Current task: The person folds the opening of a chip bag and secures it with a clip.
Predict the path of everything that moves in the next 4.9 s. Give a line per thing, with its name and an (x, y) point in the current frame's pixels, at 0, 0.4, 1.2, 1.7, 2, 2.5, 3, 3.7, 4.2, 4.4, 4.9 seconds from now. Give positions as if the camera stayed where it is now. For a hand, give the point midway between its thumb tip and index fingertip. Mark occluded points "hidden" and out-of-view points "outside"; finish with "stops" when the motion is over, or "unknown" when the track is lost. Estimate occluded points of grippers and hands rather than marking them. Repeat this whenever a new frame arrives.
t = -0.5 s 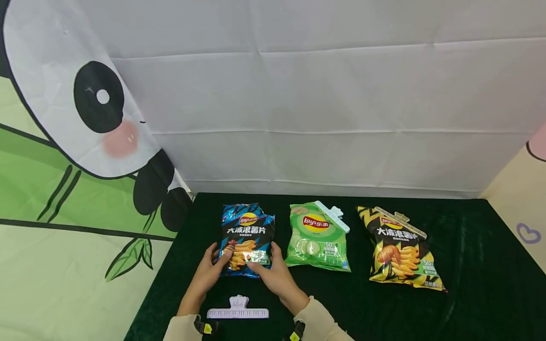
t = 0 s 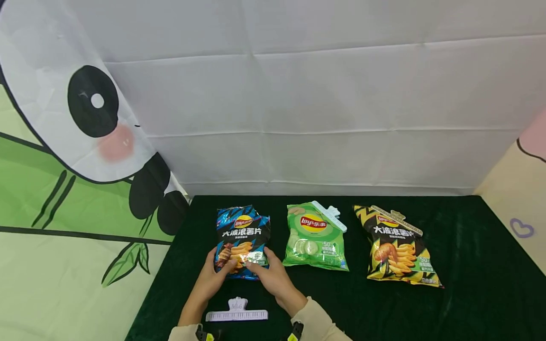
blue and black chip bag: (243, 242) (243, 238) (304, 250) (326, 285) (328, 291) (330, 297) stops
left hand: (221, 249) (223, 250) (279, 267) (295, 287) (294, 282) (307, 226) (326, 244) (323, 244) stops
right hand: (250, 251) (254, 249) (324, 255) (345, 279) (350, 274) (350, 272) (352, 274) (359, 273) (347, 273) stops

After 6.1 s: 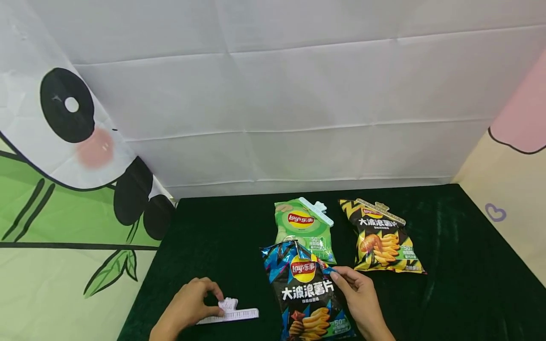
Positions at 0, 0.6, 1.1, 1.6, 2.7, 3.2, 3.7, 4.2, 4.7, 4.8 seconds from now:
blue and black chip bag: (307, 295) (306, 294) (306, 294) (298, 294) (290, 300) (287, 300) (285, 300) (286, 302) (284, 292) (284, 285)
lavender bag clip: (228, 313) (229, 317) (224, 250) (284, 238) (299, 262) (297, 263) (294, 263) (289, 260) (290, 253) (290, 248)
left hand: (216, 307) (217, 310) (213, 246) (274, 230) (292, 253) (289, 255) (289, 254) (228, 237) (260, 302) (259, 295)
right hand: (322, 269) (322, 270) (318, 270) (310, 270) (308, 270) (307, 278) (304, 274) (302, 275) (303, 268) (303, 263)

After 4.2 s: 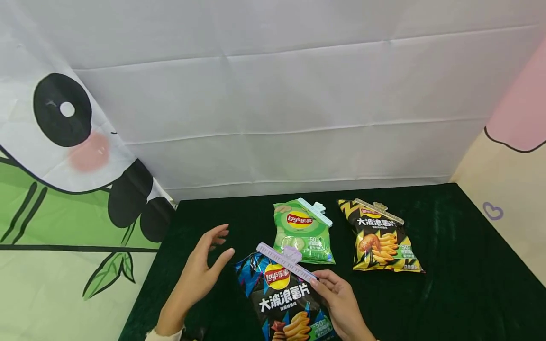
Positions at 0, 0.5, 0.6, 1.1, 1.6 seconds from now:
blue and black chip bag: (285, 302) (283, 292) (283, 286) (246, 250) (227, 239)
lavender bag clip: (288, 260) (291, 253) (291, 247) (252, 214) (237, 211)
left hand: (227, 238) (259, 302) (258, 296) (224, 261) (201, 244)
right hand: (301, 276) (302, 268) (302, 263) (267, 231) (243, 227)

